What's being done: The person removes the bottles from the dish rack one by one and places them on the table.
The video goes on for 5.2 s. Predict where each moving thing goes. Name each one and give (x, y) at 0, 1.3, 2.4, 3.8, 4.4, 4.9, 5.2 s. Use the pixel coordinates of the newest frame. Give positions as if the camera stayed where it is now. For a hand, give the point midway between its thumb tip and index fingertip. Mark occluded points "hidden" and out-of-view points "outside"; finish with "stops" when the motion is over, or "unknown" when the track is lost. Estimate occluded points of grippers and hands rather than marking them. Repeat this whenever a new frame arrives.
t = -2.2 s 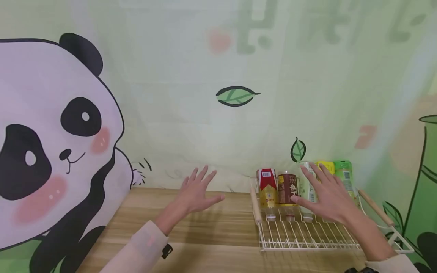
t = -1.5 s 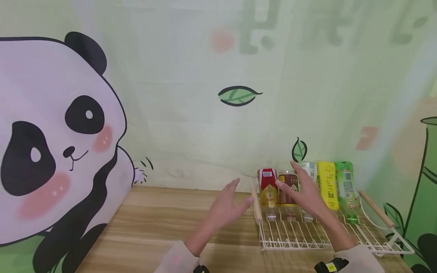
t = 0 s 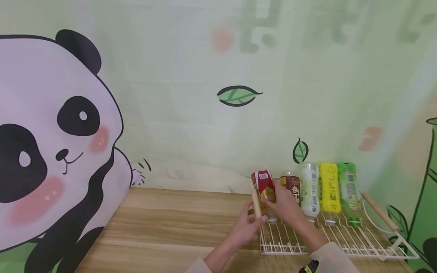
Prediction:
red and gold label bottle: (266, 193) (268, 191) (262, 191) (250, 206) (243, 200) (215, 187) (187, 177)
left hand: (254, 201) (254, 201) (240, 177) (241, 199) (232, 197) (207, 187) (184, 177)
right hand: (260, 185) (261, 184) (256, 188) (245, 201) (247, 195) (269, 178) (278, 175)

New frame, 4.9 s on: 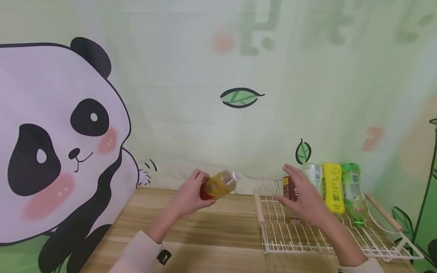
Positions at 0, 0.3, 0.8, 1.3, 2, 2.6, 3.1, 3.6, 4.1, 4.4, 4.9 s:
red and gold label bottle: (218, 186) (191, 176) (151, 182) (143, 193) (140, 196) stops
dark brown label bottle: (291, 193) (291, 193) (290, 192) (290, 192) (288, 192) (287, 193) (287, 193) (287, 192) (287, 193) (286, 194) (283, 190)
left hand: (211, 186) (189, 177) (153, 182) (146, 192) (143, 195) (143, 196) (143, 197) (143, 196) (145, 198) (153, 202) (192, 194)
right hand: (271, 178) (280, 175) (287, 178) (285, 183) (285, 186) (283, 191) (283, 192) (283, 191) (282, 191) (281, 190) (277, 184)

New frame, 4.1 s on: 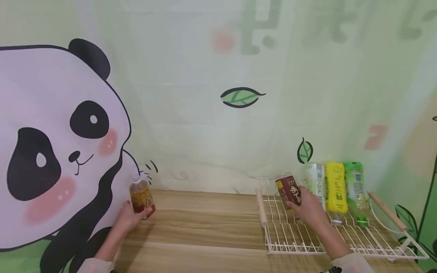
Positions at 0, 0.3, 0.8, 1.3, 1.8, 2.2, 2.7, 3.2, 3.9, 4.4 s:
dark brown label bottle: (290, 194) (289, 194) (285, 188) (270, 190) (258, 201) (254, 203) (255, 205) (253, 206) (244, 195) (215, 182)
left hand: (147, 200) (154, 203) (194, 195) (233, 182) (249, 193) (247, 197) (248, 200) (247, 200) (236, 192) (213, 181)
right hand: (284, 190) (284, 190) (279, 184) (264, 187) (254, 195) (250, 198) (251, 199) (250, 200) (258, 190) (280, 178)

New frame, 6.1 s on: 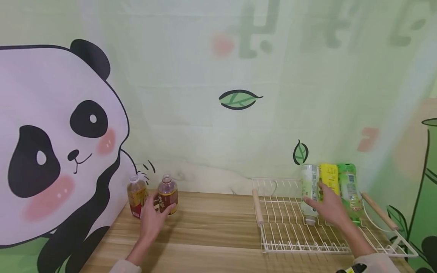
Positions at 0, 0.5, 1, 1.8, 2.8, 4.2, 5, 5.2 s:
dark brown label bottle: (167, 196) (162, 197) (159, 200) stops
white and pale green bottle: (310, 193) (308, 193) (304, 192) (303, 192) (292, 185) (256, 204) stops
left hand: (168, 193) (163, 194) (159, 197) (159, 200) (193, 188) (245, 198) stops
right hand: (302, 186) (300, 186) (298, 187) (299, 189) (291, 187) (255, 199) stops

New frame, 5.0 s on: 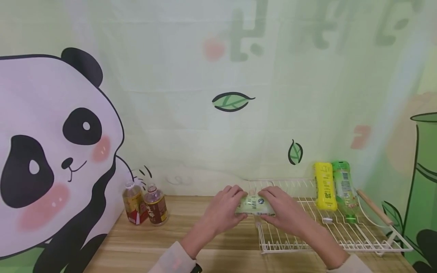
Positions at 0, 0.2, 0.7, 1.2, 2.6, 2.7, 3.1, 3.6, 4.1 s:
white and pale green bottle: (254, 205) (254, 206) (249, 200) (220, 188) (176, 201) stops
left hand: (243, 200) (243, 201) (234, 198) (213, 189) (176, 197) stops
right hand: (253, 200) (253, 201) (264, 191) (283, 181) (311, 184) (312, 184) (316, 185) (316, 188) (314, 188)

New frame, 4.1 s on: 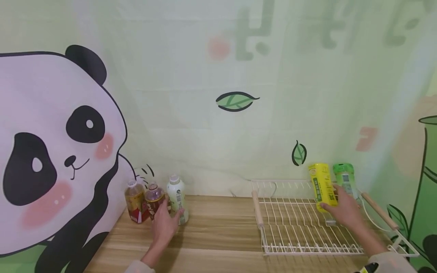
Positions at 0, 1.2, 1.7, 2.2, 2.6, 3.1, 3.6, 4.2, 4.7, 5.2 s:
yellow bottle: (324, 192) (311, 186) (297, 181) (278, 188) (268, 194) (264, 202) (263, 209) (262, 208) (258, 207) (225, 195)
left hand: (176, 198) (175, 204) (188, 203) (215, 190) (233, 187) (247, 190) (250, 200) (248, 201) (242, 200) (217, 194)
right hand: (317, 190) (309, 187) (296, 184) (280, 188) (270, 192) (264, 197) (260, 202) (259, 201) (259, 200) (287, 186)

